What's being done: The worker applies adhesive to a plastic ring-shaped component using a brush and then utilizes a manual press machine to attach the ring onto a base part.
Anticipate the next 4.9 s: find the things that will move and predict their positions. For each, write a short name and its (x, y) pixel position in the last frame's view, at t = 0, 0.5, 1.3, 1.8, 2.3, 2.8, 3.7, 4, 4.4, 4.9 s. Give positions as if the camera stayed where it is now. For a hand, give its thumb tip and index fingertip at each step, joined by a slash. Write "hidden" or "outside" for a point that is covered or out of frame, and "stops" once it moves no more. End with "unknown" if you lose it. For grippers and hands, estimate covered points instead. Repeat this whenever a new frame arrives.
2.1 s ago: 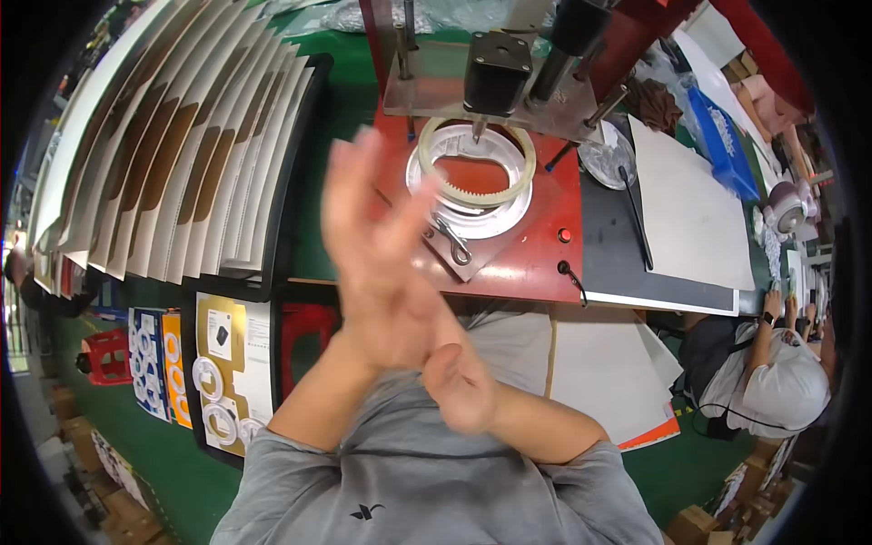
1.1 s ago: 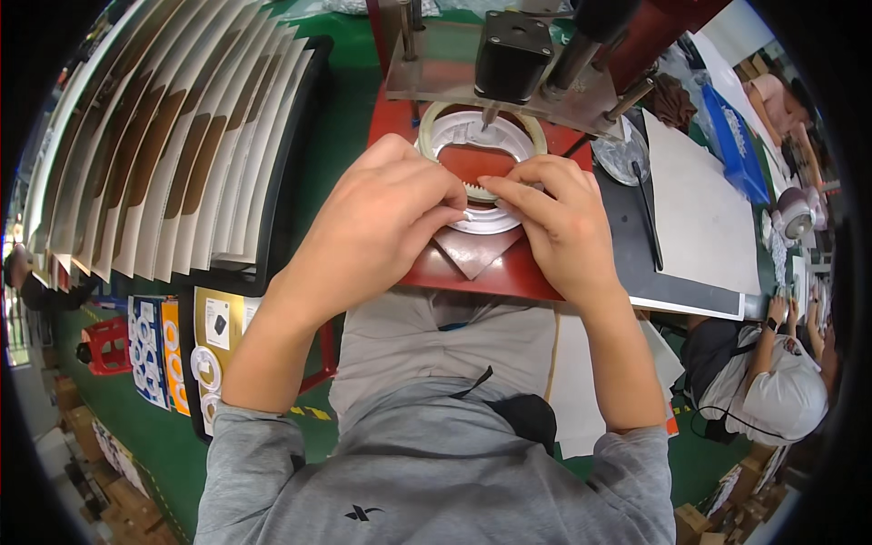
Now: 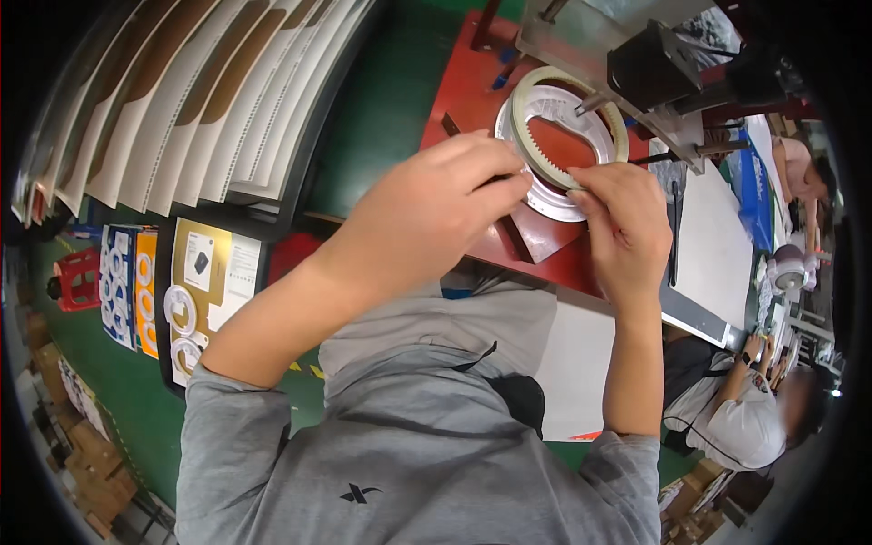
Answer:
translucent toothed ring with metal clasp: (570, 129) (561, 147) (555, 146) (558, 144) (573, 150) (628, 241) (730, 250) (722, 263) (744, 303) (744, 303)
white plastic base ring: (557, 150) (557, 150) (557, 150) (557, 150) (557, 155) (584, 212) (731, 251) (723, 264) (744, 305) (744, 305)
white plastic base ring: (180, 308) (180, 308) (180, 308) (180, 308) (180, 308) (180, 308) (189, 292) (205, 305) (293, 370) (557, 148)
left hand: (495, 212)/(525, 185) (489, 219)/(521, 171) (523, 121)/(535, 104) (528, 116)/(537, 104) (516, 125)/(497, 96) (516, 179)/(504, 166) (211, 286)/(197, 286) (224, 306)/(219, 302) (267, 320)/(273, 262) (561, 215)/(584, 177)
right hand: (578, 194)/(579, 175) (558, 206)/(561, 185) (555, 214)/(549, 183) (577, 138)/(600, 104) unknown

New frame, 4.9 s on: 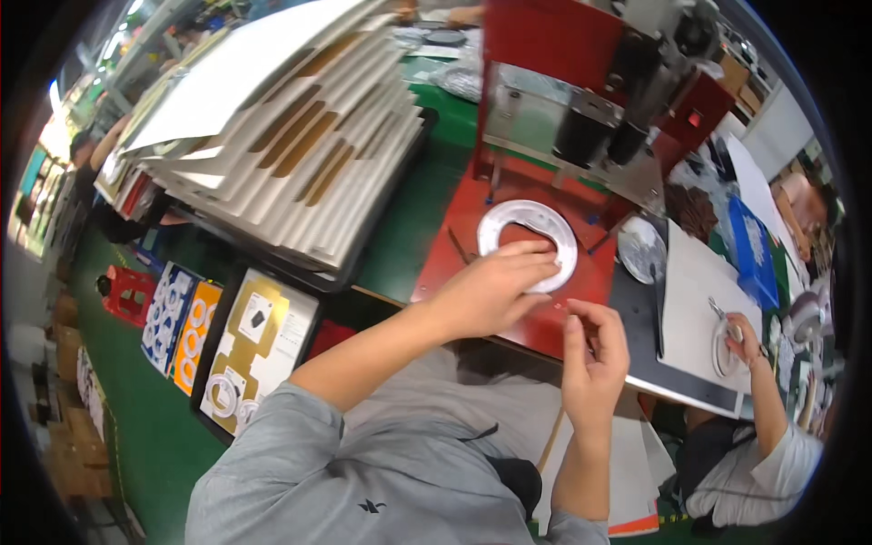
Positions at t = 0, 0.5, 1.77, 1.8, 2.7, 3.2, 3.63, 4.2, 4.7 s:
translucent toothed ring with metal clasp: hidden (180, 54) (397, 374) (403, 372) (512, 364) (512, 352) (511, 341) (502, 348) (503, 345)
black adhesive brush: (658, 311) (658, 311) (658, 311) (658, 311) (658, 311) (656, 303) (671, 279) (663, 281) (658, 299)
left hand: (540, 299)/(555, 268) (171, 77)/(175, 42) (381, 330)/(398, 350) (387, 331)/(405, 351) (449, 370)/(460, 350) (462, 352)/(477, 325) (462, 341)/(477, 315) (454, 347)/(468, 319) (451, 301)/(468, 286)
right hand: (574, 321)/(574, 310) (499, 361)/(508, 326) (404, 418)/(405, 403) (412, 416)/(415, 405) (527, 372)/(571, 316) (656, 310)/(662, 305) (676, 300)/(679, 304) (673, 299)/(674, 297) (670, 318)/(671, 315)

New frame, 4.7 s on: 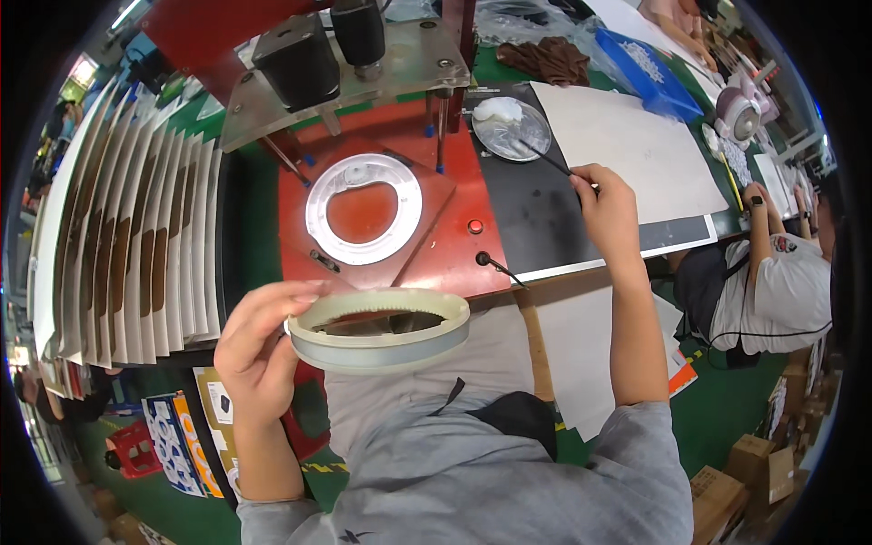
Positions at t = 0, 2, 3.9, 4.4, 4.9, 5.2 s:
translucent toothed ring with metal clasp: (379, 330) (368, 351) (378, 177) (407, 144) (352, 184) (362, 183)
black adhesive brush: (556, 165) (560, 166) (515, 182) stops
left hand: (301, 322)/(304, 299) (289, 354)/(291, 324) (402, 213)/(376, 183) (409, 191)/(374, 174) (364, 222)/(344, 197) (290, 267)/(278, 246)

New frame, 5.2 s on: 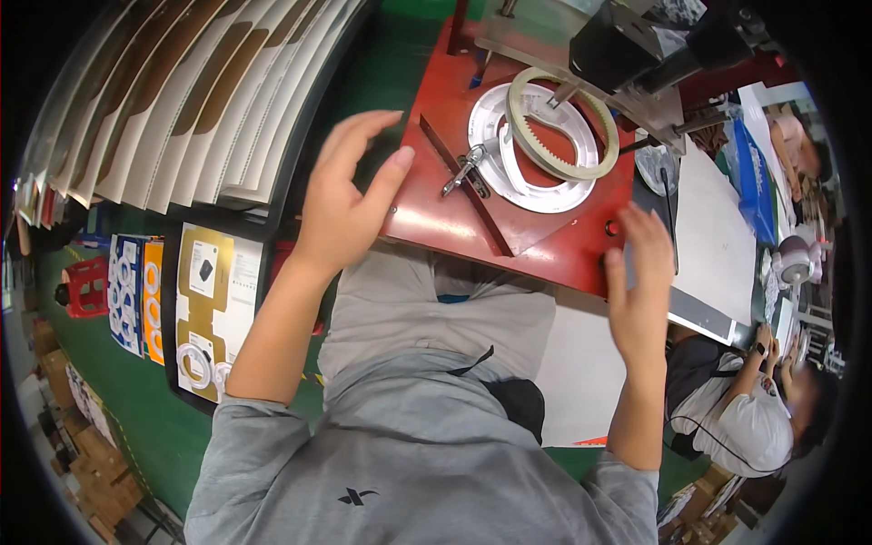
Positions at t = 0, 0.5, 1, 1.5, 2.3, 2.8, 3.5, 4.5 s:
translucent toothed ring with metal clasp: (563, 124) (563, 124) (558, 124) (541, 122) (536, 119) (545, 136) (537, 146) (536, 141)
left hand: (402, 154)/(396, 122) (392, 160)/(391, 134) (492, 180)/(510, 165) (486, 182)/(497, 169) (461, 203)/(492, 177) (466, 209)/(498, 175) (489, 124)/(489, 97) (492, 133)/(491, 103)
right hand: (622, 248)/(635, 213) (588, 273)/(612, 222) (573, 186)/(570, 160) (552, 185)/(543, 160) (555, 183)/(552, 157) (548, 201)/(545, 177) (535, 199)/(532, 179) (600, 152)/(618, 130)

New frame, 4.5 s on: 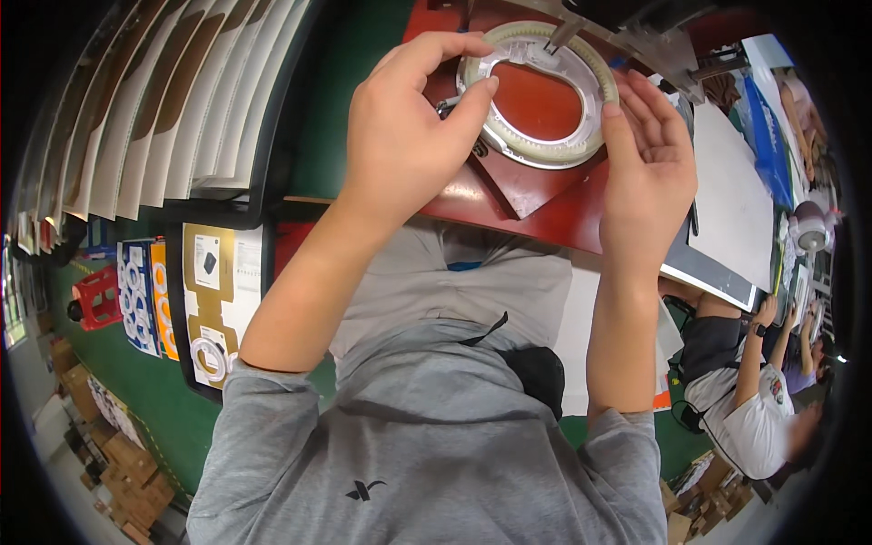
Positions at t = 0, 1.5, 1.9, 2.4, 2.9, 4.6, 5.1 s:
white plastic base ring: (537, 101) (537, 101) (537, 101) (537, 101) (537, 101) (528, 202) (708, 198)
translucent toothed ring with metal clasp: (540, 93) (532, 90) (528, 97) (544, 102) (582, 86) (524, 200) (709, 200)
left hand: (488, 85)/(483, 53) (490, 84)/(480, 47) (489, 77)/(490, 47) (503, 60)/(514, 35) (506, 48)/(521, 31) (474, 284)/(463, 213) (463, 269)/(470, 242)
right hand: (613, 102)/(631, 79) (620, 87)/(621, 70) (594, 81)/(586, 49) (605, 78)/(580, 47) (614, 75)/(597, 57) unknown

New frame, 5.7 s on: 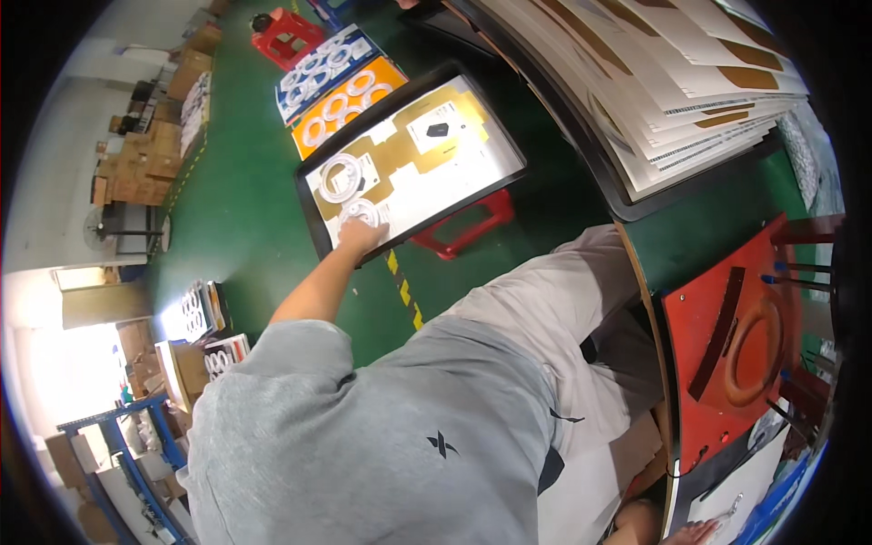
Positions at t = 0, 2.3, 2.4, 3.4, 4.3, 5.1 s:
white plastic base ring: (360, 218) (750, 356) stops
translucent toothed ring with metal clasp: hidden hidden hidden (670, 451) (667, 388) (694, 497)
black adhesive brush: (730, 473) (730, 473) (730, 473) (730, 473) (759, 450) (706, 492)
right hand: (704, 524)/(721, 520) (627, 377)/(640, 363) (638, 377)/(652, 360) (682, 468)/(692, 460) (750, 462)/(750, 464) (684, 527)/(700, 515)

